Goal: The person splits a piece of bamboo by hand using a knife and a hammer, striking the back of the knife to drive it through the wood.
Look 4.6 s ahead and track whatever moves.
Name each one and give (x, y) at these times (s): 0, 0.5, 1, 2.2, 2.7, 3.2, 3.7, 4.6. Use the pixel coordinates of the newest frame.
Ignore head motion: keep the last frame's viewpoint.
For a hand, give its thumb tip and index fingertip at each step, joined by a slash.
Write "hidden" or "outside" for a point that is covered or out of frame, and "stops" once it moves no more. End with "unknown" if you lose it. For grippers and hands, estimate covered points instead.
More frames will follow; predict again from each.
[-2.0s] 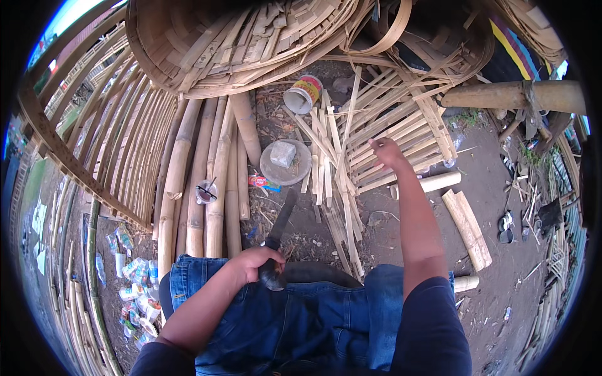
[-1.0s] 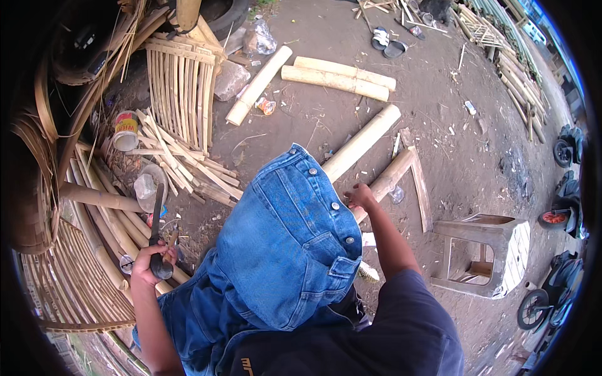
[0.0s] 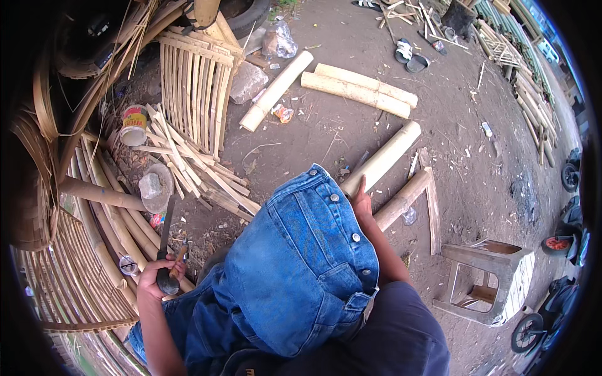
long knife with black handle: (166, 240) (141, 250) (143, 257) (134, 278) (134, 274) (143, 270) (134, 304) (143, 263)
ball-peen hammer with wooden handle: (181, 252) (158, 260) (160, 271) hidden hidden hidden (145, 305) hidden
thick hollow bamboo tube: (381, 161) (403, 146) (408, 123) (139, 252) (127, 241) stops
left hand: (172, 264)/(167, 258) (149, 273)/(147, 267) (154, 273)/(151, 270) (143, 275)/(143, 274) (145, 273)/(143, 271) (156, 275)/(156, 273) (148, 318)/(145, 313) (155, 272)/(154, 270)
right hand: (348, 199)/(369, 175) (400, 162)/(413, 149) (436, 106)/(429, 113) (165, 172)/(177, 176) (164, 158)/(177, 168) (218, 184)/(218, 181) (226, 201)/(226, 196) (188, 210)/(198, 205)

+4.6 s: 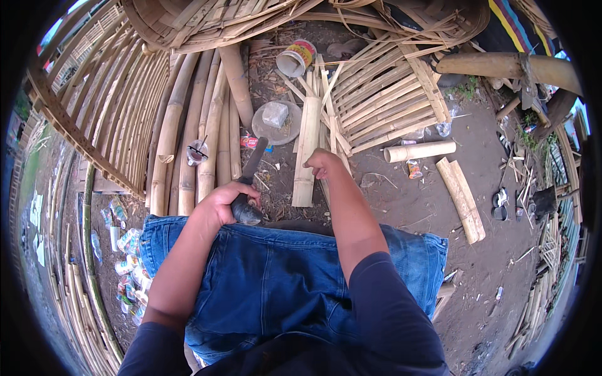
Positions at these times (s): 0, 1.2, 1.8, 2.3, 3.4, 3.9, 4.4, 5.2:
long knife with black handle: (250, 173) (247, 165) (235, 164) (233, 158) (267, 150) (266, 142) (268, 134) (276, 121)
ball-peen hammer with wooden handle: hidden hidden hidden hidden (227, 155) (223, 147) (221, 136) (225, 130)
thick hollow bamboo tube: (307, 152) (300, 138) (299, 104) (273, 155) (265, 152) (267, 153) (270, 148) (272, 149)
left hand: (257, 192)/(254, 189) (262, 188)/(259, 186) (254, 168)/(254, 167) (251, 178)/(250, 173) (255, 203)/(252, 194) (246, 198)/(245, 189) (243, 198)/(241, 186) (245, 202)/(241, 182)
right hand: (305, 167)/(313, 171) (316, 186)/(324, 181) (349, 70)/(344, 93) (324, 124)/(318, 145) (296, 124)/(296, 152) (291, 126)/(294, 154) (291, 126)/(294, 154) (220, 152)/(245, 148)

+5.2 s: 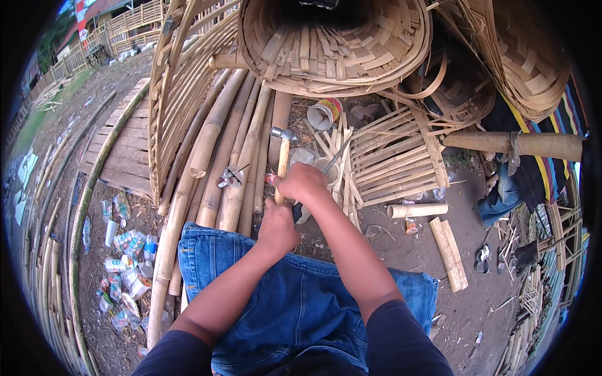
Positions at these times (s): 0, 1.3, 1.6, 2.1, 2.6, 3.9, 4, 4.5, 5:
long knife with black handle: (328, 167) (326, 189) (327, 182) (336, 196) (341, 205) (331, 190) stops
ball-peen hammer with wooden handle: (283, 164) (384, 178) (388, 191) (367, 193) (381, 200) (375, 190) stops
thick hollow bamboo tube: (318, 180) (318, 180) (318, 180) (336, 199) (347, 204) (338, 198) stops
left hand: (287, 229)/(286, 211) (294, 230)/(289, 221) (292, 224)/(286, 219) (304, 236)/(295, 233) (316, 234)/(303, 230) (304, 219)/(289, 218) (304, 220)/(289, 218) (303, 220)/(286, 219) (301, 220)/(285, 221)
right hand: (276, 181)/(295, 183) (374, 195)/(372, 189) (367, 188)/(375, 203) (351, 195)/(357, 203) (362, 198)/(366, 202) (357, 189)/(360, 193) stops

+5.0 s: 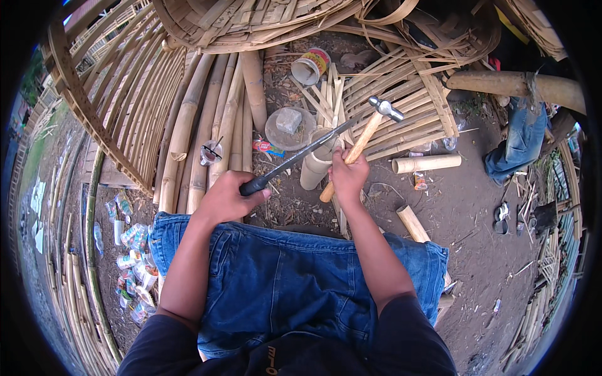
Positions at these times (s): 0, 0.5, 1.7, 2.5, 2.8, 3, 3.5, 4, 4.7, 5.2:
ball-peen hammer with wooden handle: (358, 149) (358, 148) (366, 142) (357, 137) (386, 145) (362, 149) (358, 128) (359, 136) (349, 141) (350, 143)
left hand: (267, 195)/(251, 197) (267, 195)/(248, 199) (272, 194)/(255, 201) (261, 190)/(257, 187) (262, 189)/(258, 187) (263, 188)/(258, 185) (263, 188)/(260, 185) (267, 195)/(266, 191) stops
right hand: (337, 148)/(340, 153) (337, 148)/(341, 154) (351, 144)/(350, 143) (356, 156)/(361, 176) (367, 157)/(374, 176) (362, 166)/(370, 182) (337, 140)/(349, 152) (336, 137)/(343, 145) (328, 137)/(332, 145) (328, 137)/(331, 142)

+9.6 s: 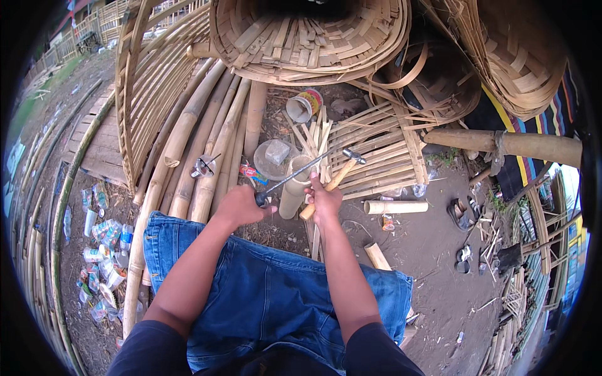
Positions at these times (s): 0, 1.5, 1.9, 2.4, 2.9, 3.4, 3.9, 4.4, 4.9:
long knife with black handle: (293, 175) (289, 186) (291, 171) (281, 165) (273, 157) (285, 185) (286, 176) (247, 150) (284, 160)
ball-peen hammer with wooden handle: (331, 185) (352, 175) (351, 171) (354, 198) (344, 198) (339, 194) (494, 163) (350, 204) (344, 199)
thick hollow bamboo tube: (295, 188) (293, 194) (292, 186) (284, 182) (282, 179) (300, 199) (294, 191) (266, 175) (292, 178)
left hand: (271, 207)/(252, 205) (257, 212)/(252, 207) (254, 206)/(250, 202) (252, 202)/(246, 199) (251, 194)/(244, 174) (254, 198)/(242, 184) (243, 192)/(238, 188) (229, 190)/(217, 188) (263, 192)/(244, 188)
right hand: (316, 173)/(316, 181) (349, 188)/(352, 203) (357, 187)/(364, 203) (352, 211)/(354, 226) (345, 214)/(346, 232) (341, 211)/(343, 225) (484, 166)/(455, 171) (348, 216)/(349, 232) (342, 217)/(344, 229)

